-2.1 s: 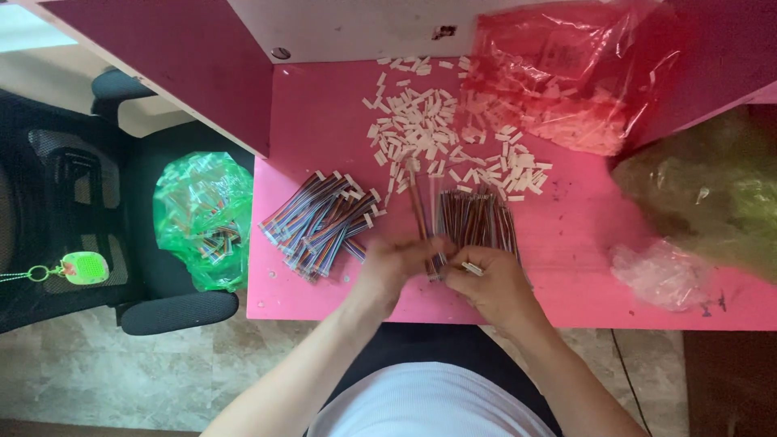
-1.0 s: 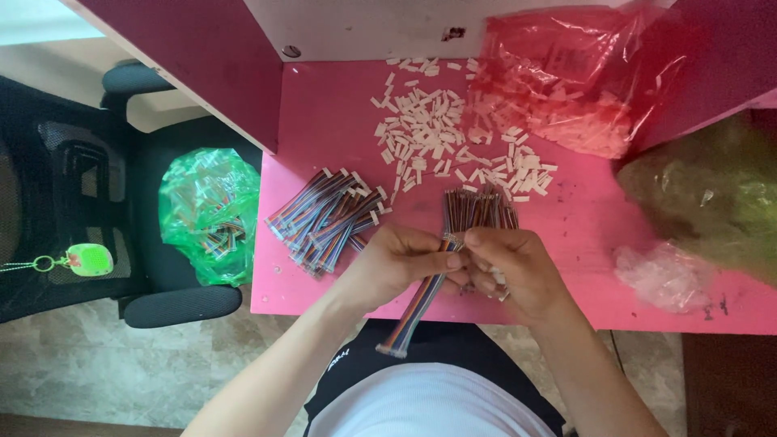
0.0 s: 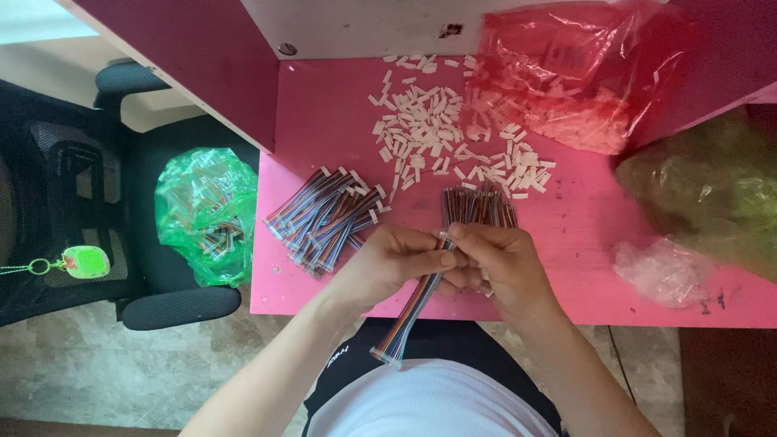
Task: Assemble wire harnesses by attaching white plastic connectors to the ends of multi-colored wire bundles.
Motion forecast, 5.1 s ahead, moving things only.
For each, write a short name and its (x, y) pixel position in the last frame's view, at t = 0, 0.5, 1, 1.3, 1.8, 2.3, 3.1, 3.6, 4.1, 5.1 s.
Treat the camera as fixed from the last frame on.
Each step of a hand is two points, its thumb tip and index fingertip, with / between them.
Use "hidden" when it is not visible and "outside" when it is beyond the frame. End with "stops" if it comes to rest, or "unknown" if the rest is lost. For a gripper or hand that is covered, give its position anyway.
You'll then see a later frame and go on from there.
multicolored ribbon wire: (415, 303) (404, 289) (401, 294) (393, 293) (390, 289) (387, 286) (387, 284) (387, 282) (388, 285) (389, 289)
white plastic connector: hidden hidden (448, 254) (454, 268) stops
handful of white connectors: (486, 285) (486, 289) (490, 290) (504, 295) (503, 294) (505, 295) stops
left hand: (450, 257)/(464, 264) (445, 250)/(455, 260) (446, 270)/(457, 275) (441, 281)/(444, 289) (440, 278)/(438, 288) (440, 277)/(440, 286) (440, 275)/(439, 285) (440, 276)/(441, 282) (439, 282)/(438, 288) (445, 277)/(445, 287)
right hand: (461, 228)/(451, 250) (460, 233)/(447, 240) (463, 253)/(443, 243) (467, 268)/(454, 261) (469, 269)/(455, 262) (470, 267)/(457, 260) (470, 263)/(454, 260) (466, 268)/(454, 259) stops

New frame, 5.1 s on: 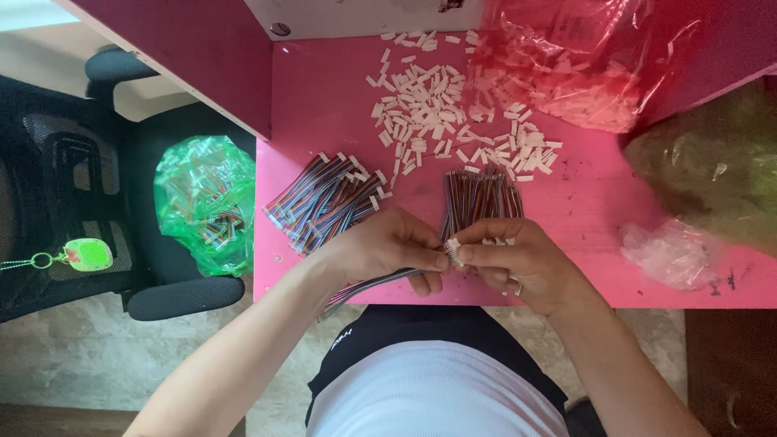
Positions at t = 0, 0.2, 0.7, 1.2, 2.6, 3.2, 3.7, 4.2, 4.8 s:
multicolored ribbon wire: (388, 276) (386, 275) (387, 264) (397, 252) (339, 208) hidden hidden hidden hidden
multicolored ribbon wire: hidden hidden hidden hidden hidden (459, 225) (428, 202) (419, 224) (424, 273)
white plastic connector: (454, 251) (450, 249) (446, 248) (455, 236) (380, 179) hidden hidden hidden hidden
handful of white connectors: (512, 279) (505, 281) (490, 248) (493, 261) (522, 242) (483, 264) (477, 275) (486, 270) (499, 262)
left hand: (445, 262)/(446, 272) (444, 264)/(442, 271) (428, 257)/(428, 273) (441, 249)/(432, 262) (370, 192)/(368, 195) (456, 254)/(446, 250) (441, 252)/(436, 250) (399, 170)/(414, 168) (456, 244)/(465, 248)
right hand: (466, 253)/(457, 246) (459, 250)/(453, 244) (453, 256)/(450, 248) (462, 241)/(458, 236) (521, 191)/(500, 212) (473, 241)/(470, 249) (459, 244)/(451, 255) (441, 273)/(433, 282) (477, 208)/(456, 224)

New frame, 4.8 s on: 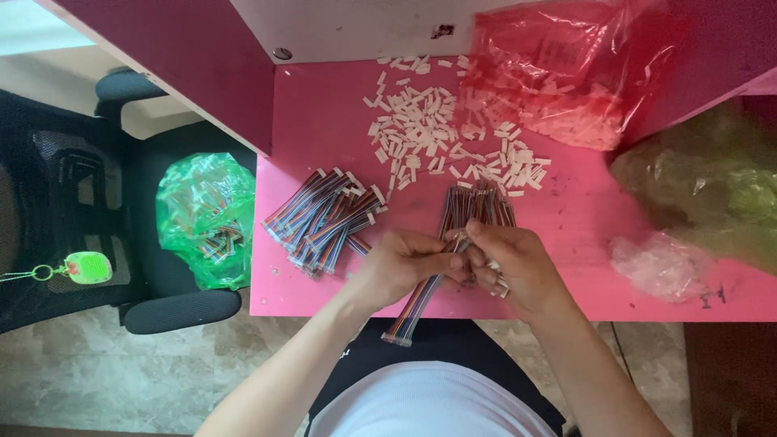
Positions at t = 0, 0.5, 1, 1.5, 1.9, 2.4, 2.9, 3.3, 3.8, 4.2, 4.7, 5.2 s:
multicolored ribbon wire: (425, 289) (428, 290) (427, 296) (424, 297) (419, 302) (406, 282) (412, 300) (404, 286) (399, 296) (395, 292) (386, 285) (387, 284)
white plastic connector: hidden hidden hidden hidden hidden hidden (457, 260) (449, 246) (452, 263) (453, 270) stops
handful of white connectors: (498, 278) (501, 249) (499, 274) (497, 277) (492, 279) (483, 264) (473, 282) (488, 293) (499, 284) (497, 283) (508, 292) (510, 294)
left hand: (456, 260)/(465, 264) (459, 263)/(467, 264) (458, 256)/(467, 261) (455, 258)/(469, 261) (455, 260)/(467, 266) (442, 240)/(451, 247) (450, 267)/(464, 276) (437, 255)/(448, 261) (439, 271)/(445, 280) (440, 272)/(445, 279) (439, 279)/(436, 291) (437, 276)/(435, 288)
right hand: (476, 225)/(456, 241) (468, 249)/(460, 241) (476, 227)/(472, 249) (468, 221)/(481, 259) (457, 226)/(444, 244) (481, 225)/(448, 222) (459, 237)/(455, 251) (457, 258)/(439, 251) (463, 251)/(454, 252) (458, 281)/(444, 270) (468, 269)/(449, 262) (469, 270)/(452, 264)

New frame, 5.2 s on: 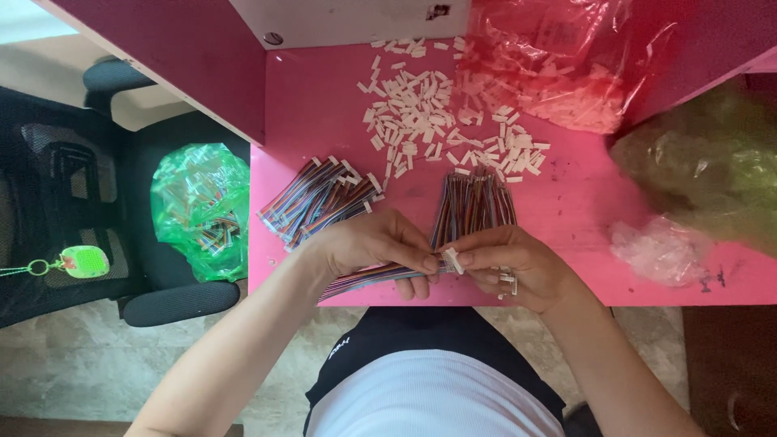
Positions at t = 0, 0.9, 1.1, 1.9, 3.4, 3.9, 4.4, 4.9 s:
multicolored ribbon wire: (384, 273) (388, 273) (388, 271) (391, 261) (336, 226) (328, 210) stops
multicolored ribbon wire: hidden hidden hidden hidden hidden (440, 229) (440, 231) (422, 215)
white plastic connector: (453, 260) (448, 250) (450, 251) (453, 251) (386, 214) (372, 202) stops
handful of white connectors: (507, 282) (499, 268) (504, 282) (502, 283) (512, 269) (504, 270) (469, 279) (468, 294)
left hand: (433, 265)/(432, 277) (440, 264)/(435, 271) (438, 263)/(437, 270) (439, 254)/(436, 263) (390, 218)/(383, 221) (435, 253)/(418, 236) (448, 277)/(437, 254) (429, 243)/(443, 244)
right hand: (466, 258)/(449, 252) (457, 249)/(449, 245) (460, 252)/(452, 248) (459, 251)/(453, 245) (493, 222)/(476, 228) (489, 230)/(476, 237) (444, 250)/(441, 269) (438, 264)/(429, 284)

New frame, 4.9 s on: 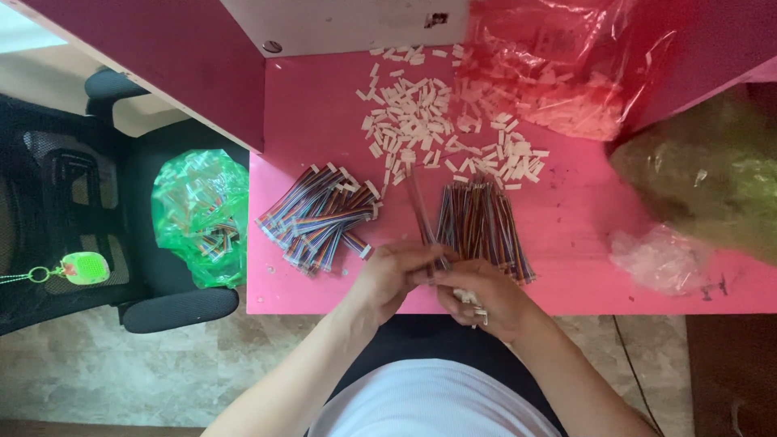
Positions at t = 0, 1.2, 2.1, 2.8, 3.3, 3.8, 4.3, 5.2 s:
multicolored ribbon wire: (425, 223) (421, 284) (414, 293) (401, 301) (415, 295) (400, 283) (392, 281) (380, 280)
white plastic connector: hidden hidden hidden hidden (453, 245) (449, 241) (452, 252) (447, 267)
handful of white connectors: (471, 303) (498, 269) (489, 272) (471, 260) (470, 256) (479, 274) (491, 281) (495, 289)
left hand: (433, 252)/(446, 253) (451, 252)/(451, 257) (446, 254)/(452, 259) (438, 265)/(448, 273) (442, 261)/(457, 263) (437, 253)/(454, 260) (436, 255)/(446, 260) (427, 276)/(426, 285)
right hand: (442, 274)/(432, 293) (480, 212)/(492, 259) (472, 216)/(477, 269) (476, 235)/(448, 231) (464, 233)/(448, 225) (459, 244)/(439, 234) (459, 263)/(441, 241) (461, 269)/(438, 257)

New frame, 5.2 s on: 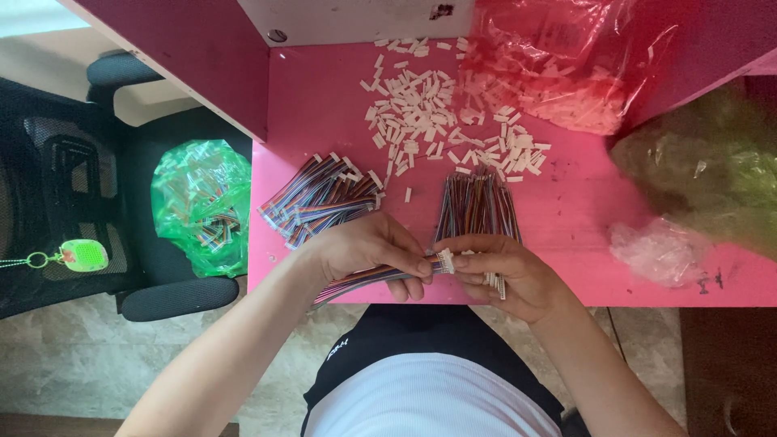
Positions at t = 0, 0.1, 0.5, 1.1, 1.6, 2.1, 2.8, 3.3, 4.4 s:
multicolored ribbon wire: (379, 273) (379, 274) (379, 272) (376, 272) (381, 280) (385, 268) (387, 255) (383, 260) (312, 218)
white plastic connector: (447, 261) (447, 260) (447, 257) (443, 258) (445, 260) (441, 257) (455, 247) (443, 250) hidden
handful of white connectors: (495, 283) (496, 283) (500, 283) (482, 253) (481, 258) (473, 256) (498, 282) (487, 284) (491, 285)
left hand: (427, 269)/(426, 278) (428, 268)/(426, 277) (430, 265)/(427, 275) (427, 267)/(426, 274) (430, 266)/(434, 280) (433, 267)/(421, 280) (435, 266)/(435, 254) (430, 272)/(434, 261) (354, 239)/(319, 168)
right hand: (461, 263)/(438, 251) (460, 263)/(438, 251) (458, 262)/(439, 249) (452, 261)/(441, 252) (450, 265)/(443, 257) (445, 263)/(442, 257) (464, 248)/(459, 244) (454, 253)/(446, 248) (476, 251)/(462, 261)

